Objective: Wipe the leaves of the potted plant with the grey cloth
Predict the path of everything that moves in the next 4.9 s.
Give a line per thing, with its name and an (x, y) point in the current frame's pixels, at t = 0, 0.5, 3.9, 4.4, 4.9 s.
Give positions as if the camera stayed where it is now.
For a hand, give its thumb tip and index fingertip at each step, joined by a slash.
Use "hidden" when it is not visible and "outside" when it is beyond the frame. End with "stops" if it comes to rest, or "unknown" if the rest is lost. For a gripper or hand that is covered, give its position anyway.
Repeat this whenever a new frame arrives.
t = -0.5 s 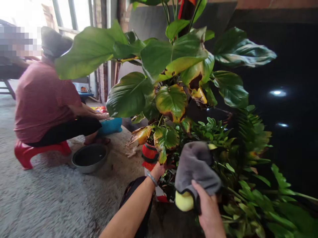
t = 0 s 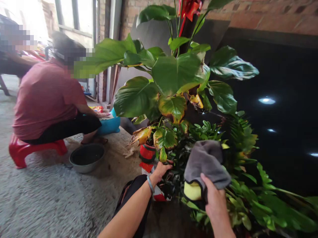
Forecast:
grey and yellow cloth: (205, 168) hidden (194, 187) (181, 194) (180, 201)
left hand: (174, 167)/(172, 163) (174, 171)/(175, 168) (169, 162)/(176, 165) stops

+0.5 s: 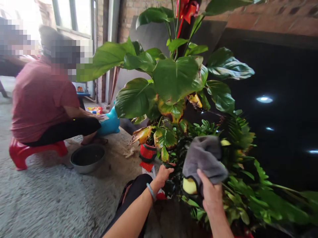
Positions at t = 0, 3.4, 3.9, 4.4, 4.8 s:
grey and yellow cloth: hidden (193, 184) (181, 191) (180, 198) (185, 197)
left hand: (174, 170)/(175, 166) (169, 161)/(176, 164) (168, 161)/(176, 166) (168, 160)/(175, 166) (169, 163)/(177, 168)

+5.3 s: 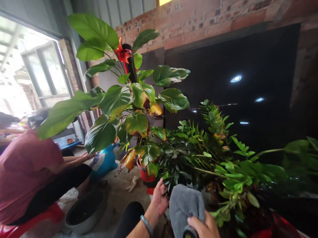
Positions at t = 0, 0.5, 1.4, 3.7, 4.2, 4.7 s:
grey and yellow cloth: (186, 209) (173, 212) (161, 192) hidden (167, 196) hidden
left hand: (165, 177)/(168, 183) (164, 178)/(167, 184) (162, 189)/(159, 188) unknown
right hand: (195, 210)/(192, 206) (183, 216)/(178, 202) (184, 186)/(182, 188) (192, 187)/(192, 185) (192, 188)/(193, 186) (192, 189)/(193, 187)

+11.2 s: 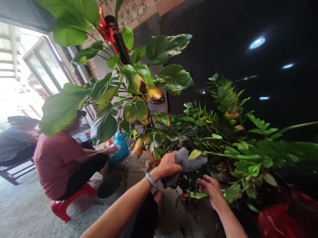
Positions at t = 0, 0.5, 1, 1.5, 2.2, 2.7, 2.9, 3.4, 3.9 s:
grey and yellow cloth: (184, 163) (180, 156) (179, 160) (174, 158) (161, 168) (171, 173) (161, 151) (178, 142) (183, 139)
left hand: (182, 166)/(182, 157) (177, 163)/(176, 156) (175, 169)/(175, 158) (169, 167)/(168, 153) (156, 171)/(156, 164) (165, 176)/(166, 164) (159, 158)/(156, 149) (173, 153)/(171, 143) (178, 148)/(174, 140)

